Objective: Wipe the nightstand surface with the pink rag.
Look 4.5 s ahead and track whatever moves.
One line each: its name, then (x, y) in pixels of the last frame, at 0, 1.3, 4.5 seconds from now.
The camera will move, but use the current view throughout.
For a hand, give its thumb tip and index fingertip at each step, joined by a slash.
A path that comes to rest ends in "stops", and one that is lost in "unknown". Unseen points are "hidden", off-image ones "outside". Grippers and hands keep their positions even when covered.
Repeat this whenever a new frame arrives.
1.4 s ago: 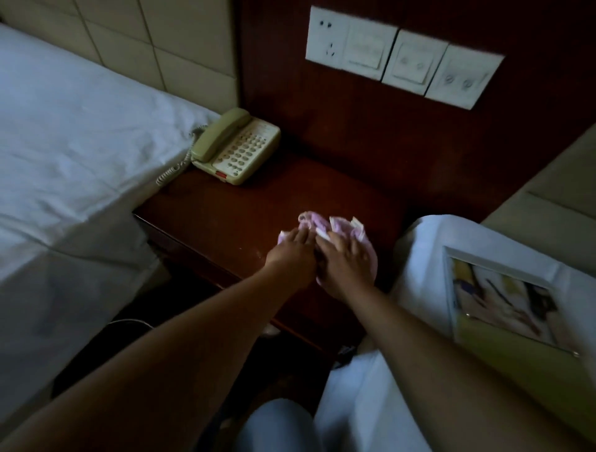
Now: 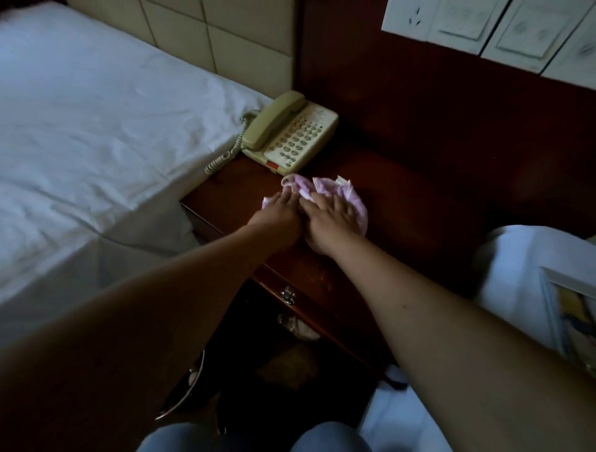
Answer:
pink rag: (321, 194) (256, 195) (223, 227)
left hand: (299, 224)/(307, 200) (229, 216)/(230, 191) (181, 231)/(196, 232)
right hand: (303, 221)/(300, 192) (238, 218)/(231, 195) (214, 260)/(212, 264)

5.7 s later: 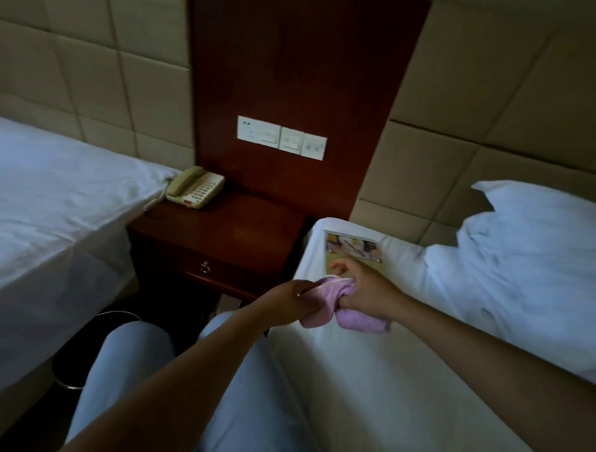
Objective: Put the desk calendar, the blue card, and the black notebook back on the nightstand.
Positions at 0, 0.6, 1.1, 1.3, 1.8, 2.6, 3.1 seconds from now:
pink rag: (337, 304) (370, 362) (371, 357) stops
desk calendar: (352, 252) (352, 252) (358, 262) (356, 262) (359, 259) (364, 258) (364, 259)
left hand: (324, 304)/(318, 300) (343, 322)/(339, 296) (335, 280)/(319, 263) (331, 276)/(318, 268) (338, 268)/(328, 262) (344, 246)/(342, 253) (334, 252)/(332, 253)
right hand: (334, 301)/(330, 272) (385, 339)/(378, 321) (389, 291)/(394, 285) (384, 286)/(390, 290) (379, 277)/(381, 284) (396, 257)/(393, 275) (397, 264)/(401, 267)

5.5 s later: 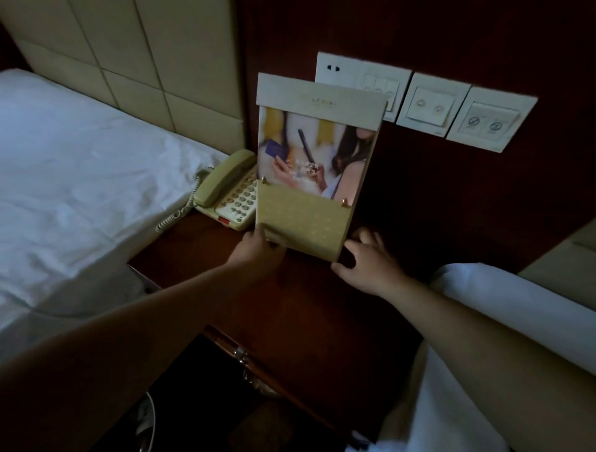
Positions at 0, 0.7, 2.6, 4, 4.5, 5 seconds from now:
desk calendar: (312, 168) (314, 156) (308, 160) stops
blue card in a stand: hidden hidden outside (400, 288) (396, 265) (407, 236)
left hand: (287, 248)/(269, 221) (310, 264)/(297, 225) outside (375, 323)/(384, 300) (371, 312)/(369, 281) (394, 292)/(398, 257)
right hand: (330, 263)/(341, 243) (316, 259)/(334, 238) outside (397, 333)/(394, 305) (391, 331)/(400, 293) (393, 300)/(401, 267)

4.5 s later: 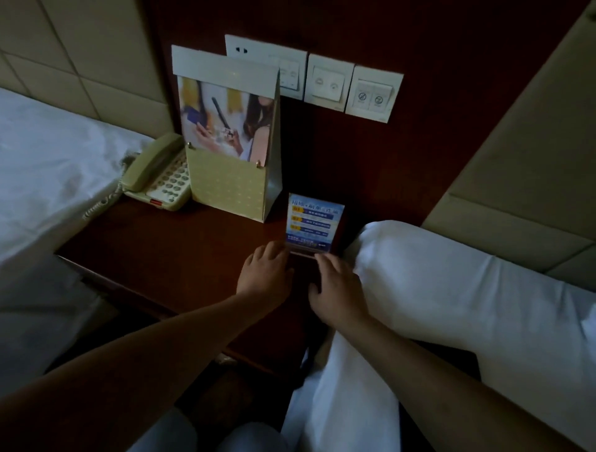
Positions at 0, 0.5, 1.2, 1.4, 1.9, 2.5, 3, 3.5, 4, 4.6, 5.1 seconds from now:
blue card in a stand: (312, 226) (325, 202) (330, 191) stops
black notebook: (443, 382) (443, 382) (443, 382) (443, 382) (431, 396) (425, 391) (385, 368) (299, 314) (296, 283) (301, 260) (302, 260)
left hand: (293, 268)/(292, 243) (316, 251)/(319, 221) (325, 245)/(328, 216) (343, 280)/(342, 241) outside/(400, 408) outside/(407, 400) outside/(365, 388) (269, 375)/(273, 302) (278, 331)/(279, 280) (290, 304)/(286, 264) (288, 303)/(287, 263)
right hand: (310, 281)/(318, 250) (315, 258)/(322, 229) (328, 245)/(339, 219) (356, 285)/(366, 251) outside/(487, 409) outside/(464, 421) outside/(416, 390) (293, 375)/(322, 325) (279, 330)/(301, 283) (294, 300)/(302, 268) (293, 303)/(302, 267)

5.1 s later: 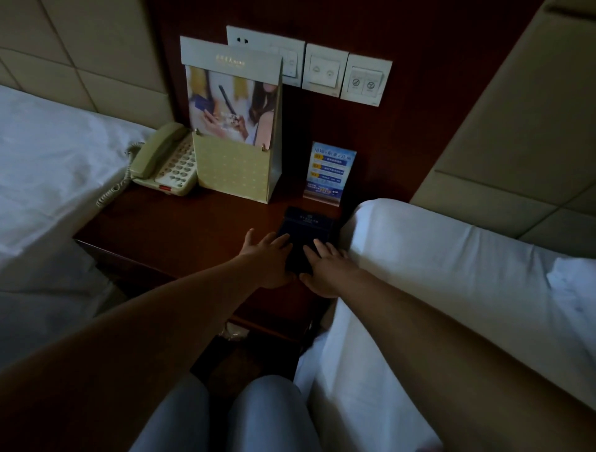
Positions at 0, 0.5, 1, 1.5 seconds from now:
left hand: (297, 271)/(292, 238) (276, 294)/(273, 248) (224, 283)/(225, 239) (211, 262)/(226, 219)
right hand: (301, 272)/(307, 241) (293, 301)/(301, 258) (237, 287)/(251, 245) (216, 271)/(234, 226)

